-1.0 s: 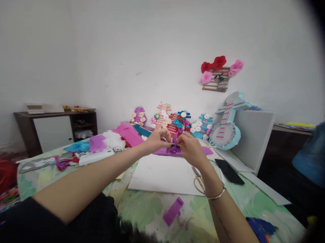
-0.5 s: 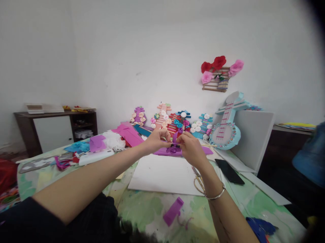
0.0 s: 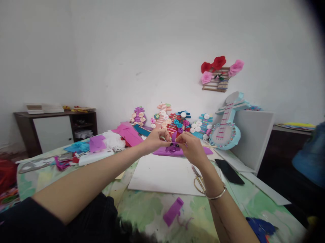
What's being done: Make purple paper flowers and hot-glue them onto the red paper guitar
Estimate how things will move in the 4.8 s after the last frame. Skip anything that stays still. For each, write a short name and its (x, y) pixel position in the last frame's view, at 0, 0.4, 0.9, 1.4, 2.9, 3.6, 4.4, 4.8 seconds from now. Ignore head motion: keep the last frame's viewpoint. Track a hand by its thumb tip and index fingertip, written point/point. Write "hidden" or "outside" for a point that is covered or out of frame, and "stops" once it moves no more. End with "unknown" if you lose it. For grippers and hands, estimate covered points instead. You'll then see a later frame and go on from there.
purple paper flower: (173, 146) (172, 145) (174, 150) (175, 155) (173, 151) (174, 152) (169, 152) (169, 151)
thin wooden stick: hidden (179, 141) (193, 135) (184, 139) (183, 138) (184, 139) hidden hidden
left hand: (173, 145)/(167, 141) (172, 143)/(167, 140) (173, 148)/(168, 144) (174, 144)/(174, 139) (175, 146)/(170, 144) (177, 146)/(171, 145) (175, 142)/(174, 141) (174, 144)/(173, 142)
right hand: (182, 144)/(178, 143) (187, 142)/(183, 143) (188, 141)/(186, 140) (176, 144)/(178, 145) (175, 148)/(176, 145) (178, 149)/(177, 145) (178, 139)/(178, 147) (178, 140)/(179, 147)

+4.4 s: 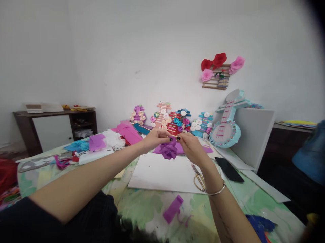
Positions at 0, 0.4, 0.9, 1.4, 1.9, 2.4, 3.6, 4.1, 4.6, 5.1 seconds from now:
thin wooden stick: hidden hidden (174, 137) (175, 137) (196, 139) (196, 139) (177, 138) hidden hidden hidden
left hand: (175, 141)/(174, 139) (174, 142)/(173, 140) (174, 143)/(175, 138) (173, 134)/(170, 138) (172, 140)/(172, 136) (173, 138)/(172, 137) (174, 138)/(173, 133) (175, 140)/(173, 134) stops

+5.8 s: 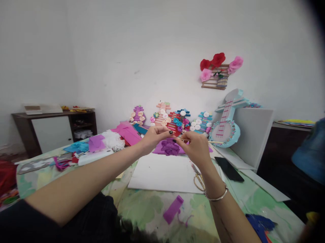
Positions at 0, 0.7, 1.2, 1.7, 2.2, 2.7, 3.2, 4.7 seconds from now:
thin wooden stick: (182, 139) (196, 140) (197, 140) (198, 140) (199, 137) (204, 134) (204, 133) hidden
left hand: (174, 133)/(173, 135) (174, 141)/(172, 135) (174, 140)/(172, 135) (174, 142)/(173, 137) (171, 144)/(173, 142) (172, 149)/(176, 144) (174, 148)/(176, 143) (171, 148)/(170, 140)

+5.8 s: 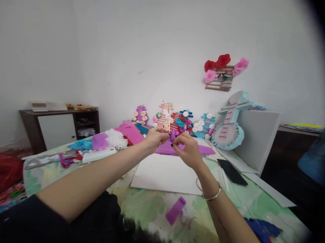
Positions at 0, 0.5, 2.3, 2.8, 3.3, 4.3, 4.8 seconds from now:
purple paper flower: (174, 138) (175, 137) (171, 137) (171, 146) (178, 152) (174, 158) (174, 161)
thin wooden stick: (170, 118) (170, 118) (167, 117) (172, 125) (181, 140) (178, 144) (181, 146)
left hand: (170, 136)/(165, 130) (170, 136)/(167, 130) (168, 138)/(164, 131) (169, 146)/(165, 138) (176, 150)/(173, 144) (172, 158)/(169, 153) (173, 160)/(171, 155)
right hand: (175, 144)/(175, 146) (181, 140)/(181, 142) unknown

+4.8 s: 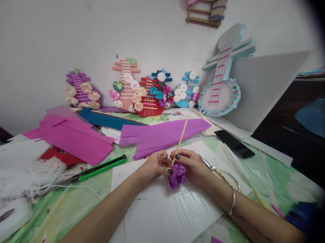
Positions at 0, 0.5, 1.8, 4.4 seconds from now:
purple paper flower: (177, 175) (177, 175) (174, 182) hidden
left hand: (175, 174)/(165, 160) (174, 174)/(172, 160) (170, 182)/(169, 167) unknown
right hand: (175, 157)/(172, 156) (175, 155)/(172, 154) (172, 163)/(169, 163) (172, 160)/(170, 162)

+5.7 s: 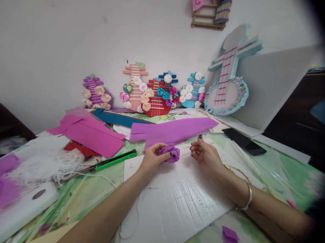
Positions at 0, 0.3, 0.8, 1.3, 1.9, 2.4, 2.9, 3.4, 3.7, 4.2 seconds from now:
purple paper flower: (171, 153) (171, 160) (174, 161) (174, 156) (175, 157) (177, 158) (177, 159) (177, 160) stops
left hand: (175, 153)/(171, 148) (176, 164)/(176, 155) (178, 164)/(173, 156) (175, 160)/(170, 151) (177, 159)/(173, 151) (176, 161)/(172, 157) (174, 163)/(172, 159) stops
right hand: (196, 137)/(193, 143) (177, 159)/(174, 153) (180, 156)/(178, 152) (176, 160)/(174, 150) (182, 158)/(175, 149) (182, 157)/(178, 151) (183, 159)/(176, 150) (183, 160)/(176, 153) (182, 160)/(177, 155) (180, 160)/(178, 157)

